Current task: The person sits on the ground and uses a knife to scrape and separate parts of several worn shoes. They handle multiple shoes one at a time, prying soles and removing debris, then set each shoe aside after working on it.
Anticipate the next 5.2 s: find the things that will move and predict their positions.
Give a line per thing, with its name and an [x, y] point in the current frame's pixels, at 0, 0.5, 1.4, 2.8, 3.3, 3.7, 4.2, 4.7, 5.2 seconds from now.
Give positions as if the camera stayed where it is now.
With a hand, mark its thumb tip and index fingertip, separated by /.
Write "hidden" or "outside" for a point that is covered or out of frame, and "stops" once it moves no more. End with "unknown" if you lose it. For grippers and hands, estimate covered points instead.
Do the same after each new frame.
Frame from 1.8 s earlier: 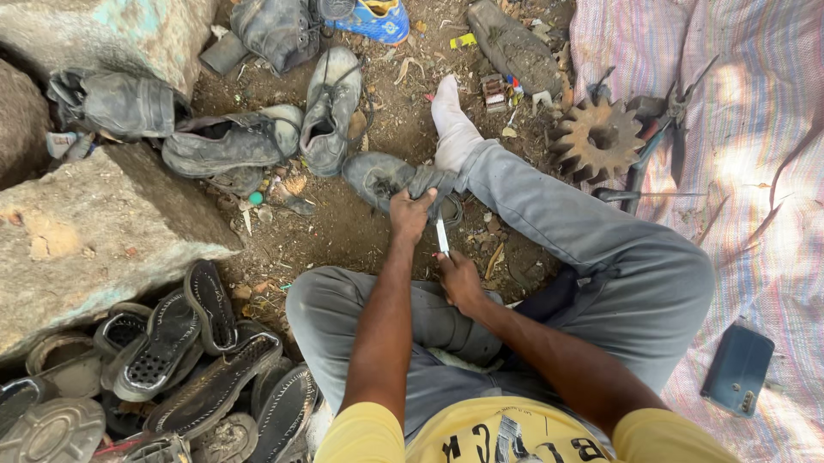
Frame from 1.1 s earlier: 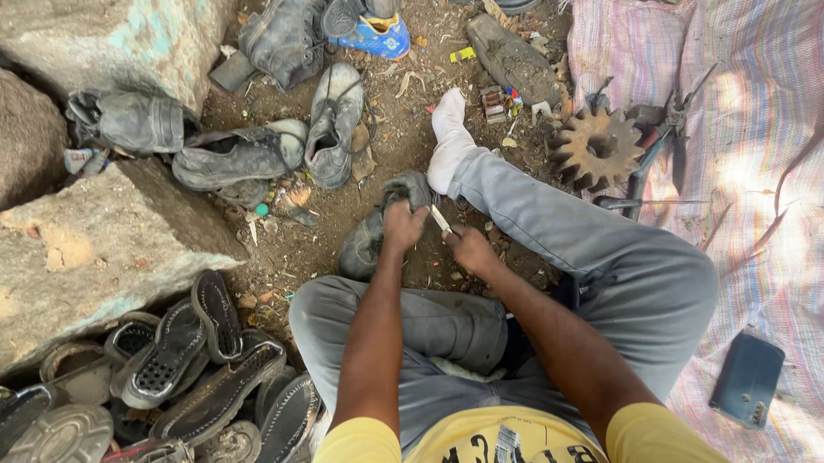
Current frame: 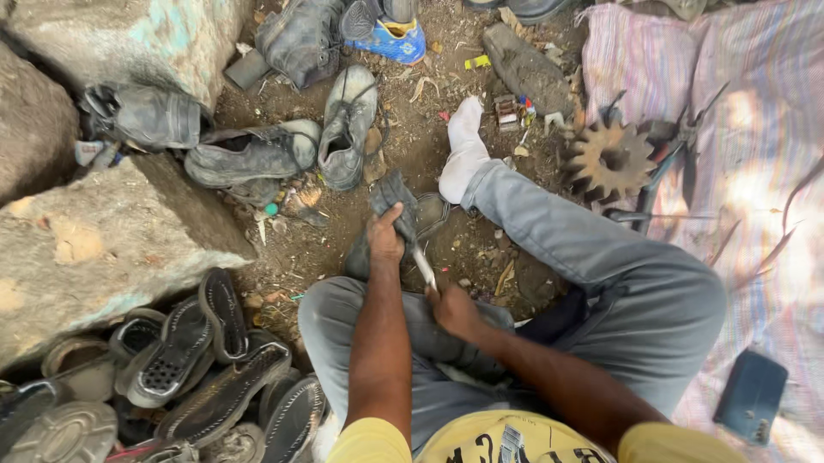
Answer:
knife with blue handle: [426, 271] [439, 280] [450, 226] [458, 279] [464, 283] [474, 265] [470, 282] [461, 280] [467, 292]
worn dark grey shoe: [397, 221] [404, 228] [419, 219] stops
left hand: [398, 209]/[392, 195] [437, 253]/[420, 206] [436, 206]/[417, 208] [425, 192]/[414, 188] [450, 244]/[434, 243] [446, 241]/[429, 249] stops
right hand: [428, 287]/[430, 270] [438, 289]/[443, 286] [452, 235]/[458, 237] [459, 294]/[458, 283] [458, 289]/[459, 282] [483, 285]/[489, 279] [469, 292]/[467, 283] [462, 296]/[461, 291] [465, 305]/[467, 287]

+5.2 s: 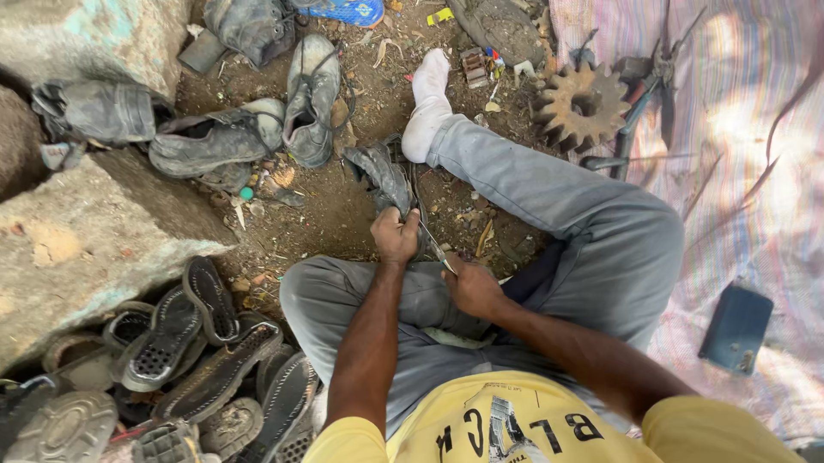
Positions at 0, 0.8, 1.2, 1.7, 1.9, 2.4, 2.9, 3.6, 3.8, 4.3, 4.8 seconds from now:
knife with blue handle: [443, 257] [433, 244] [436, 253] [444, 270] [436, 252] [433, 287] [432, 258] [490, 162] [772, 136] [468, 227] [421, 251]
worn dark grey shoe: [390, 188] [387, 186] [386, 185] [379, 186] [376, 183] [388, 179] [366, 194] [355, 208] [358, 203] [346, 220] [344, 217]
grey insole: hidden hidden hidden hidden hidden hidden hidden [380, 197] [386, 203] [375, 213] [344, 185]
left hand: [414, 212]/[400, 224] [412, 210]/[397, 224] [411, 211]/[401, 222] [406, 205]/[390, 227] [408, 211]/[403, 217] [402, 203]/[399, 214] [349, 213]/[355, 198] [340, 221]/[340, 231] [357, 215]/[339, 193] [364, 228]/[348, 226] [327, 216]/[297, 201]
right hand: [442, 270]/[444, 252] [429, 253]/[434, 246] [434, 267]/[440, 253] [444, 292]/[447, 285] [431, 267]/[437, 264] [433, 300]/[438, 303] [430, 285]/[432, 284] [482, 217]/[494, 177] [633, 176]/[662, 148] [472, 259]/[480, 233] [430, 279]/[427, 256]

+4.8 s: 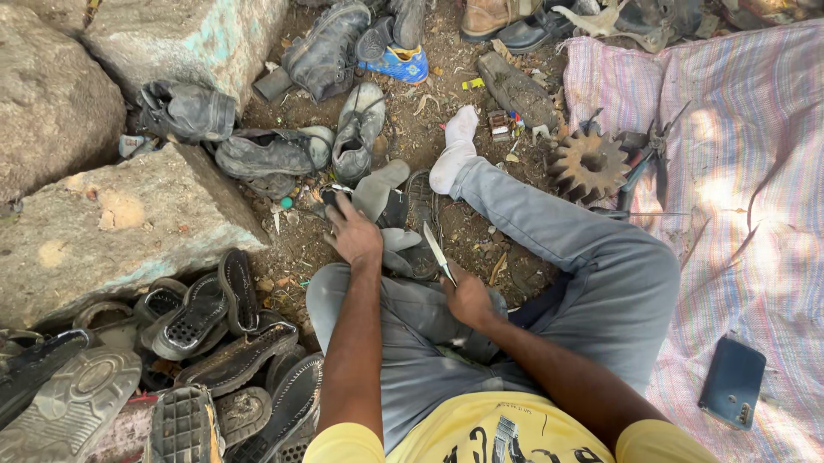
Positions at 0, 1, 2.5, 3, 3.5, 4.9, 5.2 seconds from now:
knife with blue handle: [439, 255] [443, 261] [420, 220] [427, 240] [424, 239] [469, 228] [466, 219]
worn dark grey shoe: [373, 216] [366, 216] [358, 217] [350, 210] [355, 215] hidden hidden
dark rubber shoe sole: [422, 219] [422, 219] [422, 219] [422, 219] [422, 219] [422, 219] [415, 200]
grey insole: [379, 188] [382, 190] [360, 189] [355, 187] [330, 215] [311, 207] [311, 207]
left hand: [358, 212]/[335, 195] [404, 198]/[383, 189] [376, 191]/[365, 187] [366, 181]/[353, 179] [352, 191]/[349, 200] [616, 193]/[617, 176] [427, 217]/[406, 221]
right hand: [444, 281]/[444, 260] [449, 277]/[452, 270] [434, 248]/[428, 218] [439, 258]/[433, 240] [442, 253]/[425, 234] [477, 254]/[477, 244] [475, 246]/[475, 229]

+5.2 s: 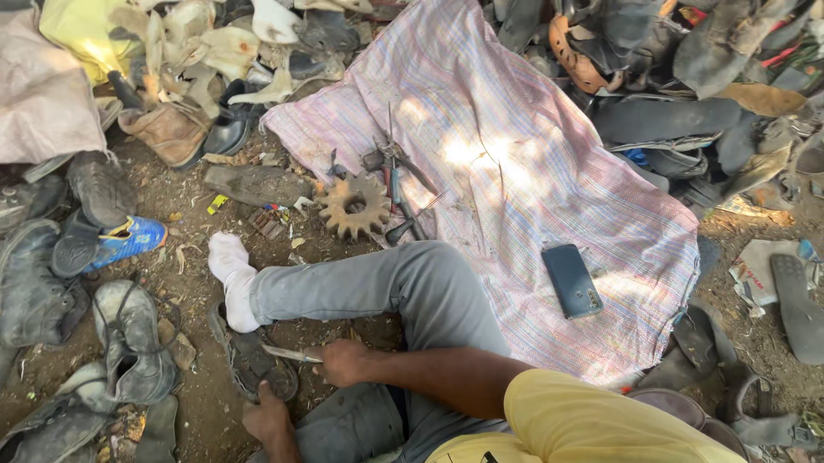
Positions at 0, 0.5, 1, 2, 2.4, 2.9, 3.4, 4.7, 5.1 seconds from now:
knife with blue handle: [294, 354] [299, 329] [265, 362] [276, 372] [269, 382] [290, 378] [284, 378] [275, 378] [276, 383]
dark rubber shoe sole: [252, 358] [180, 399] outside hidden hidden hidden hidden hidden hidden
dusty grey lace-up shoe: [133, 342] [133, 342] [133, 342] [95, 346] [64, 410] [183, 427] hidden hidden hidden
grey shoe with pale toe cap: [58, 418] [58, 418] [58, 418] [58, 418] [58, 418] [58, 418] [58, 418] [58, 418] [9, 452]
left hand: [263, 376]/[250, 394] [198, 436]/[200, 429] outside [124, 379]/[106, 377] [58, 455]/[68, 439] [180, 457]/outside outside outside outside
right hand: [318, 371]/[311, 352] [322, 345]/[319, 338] [291, 375]/[282, 357] [292, 383]/[287, 367] [286, 393]/[279, 377] [304, 388]/[299, 377] [301, 388]/[294, 373] [292, 390]/[289, 377] [290, 393]/[289, 377]

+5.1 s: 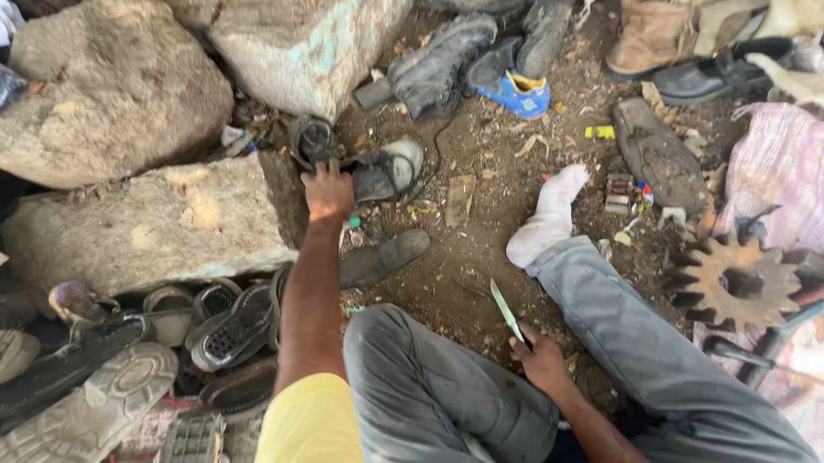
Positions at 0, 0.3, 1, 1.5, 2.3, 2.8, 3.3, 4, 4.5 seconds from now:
knife with blue handle: [509, 316] [513, 319] [544, 304] [627, 289] [576, 352] [621, 287] [593, 286] [586, 289] [584, 282]
dusty black ankle boot: [283, 131] [283, 131] [283, 131] [283, 131] [283, 131] [283, 131] [384, 255] [462, 265] [507, 342]
grey shoe with pale toe cap: [371, 174] [425, 223] [491, 283] [521, 346] [508, 348] [370, 191] hidden hidden hidden
left hand: [354, 200]/[343, 184] [389, 262]/[416, 241] [479, 327]/[448, 303] [478, 346]/[470, 332] [467, 351]/[465, 313] [322, 225]/[299, 172] [386, 232]/[340, 195] [462, 306]/[437, 260] [493, 372]/[480, 312]
right hand: [512, 339]/[518, 323] [516, 343]/[519, 326] [538, 328]/[543, 318] [617, 297]/[600, 282] [581, 308]/[556, 311] [597, 298]/[582, 289] [573, 304]/[562, 300] [565, 308]/[555, 307] [565, 304]/[557, 310]

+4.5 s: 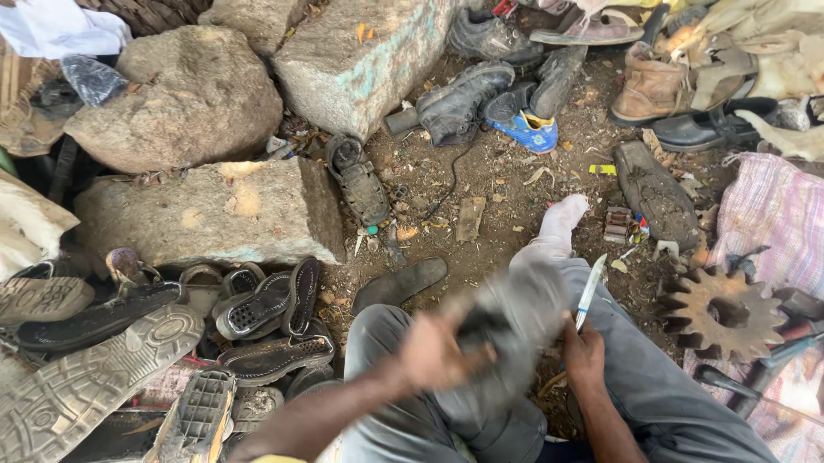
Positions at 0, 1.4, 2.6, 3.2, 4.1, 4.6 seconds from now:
knife with blue handle: [587, 298] [570, 299] [542, 312] [557, 306] [563, 307] [544, 255]
dark dusty clog sandal: [357, 180] [357, 180] [395, 162] [484, 245] hidden hidden
left hand: [485, 349]/[479, 296] [426, 255]/[433, 253] [403, 185]/[379, 167] [453, 250]/[463, 251] [477, 249]/[472, 248] [479, 225]/[483, 242]
right hand: [567, 317]/[561, 325] [551, 316]/[546, 321] [530, 331]/[529, 338] [542, 328]/[540, 332] [549, 328]/[547, 333] [526, 281]/[526, 283]

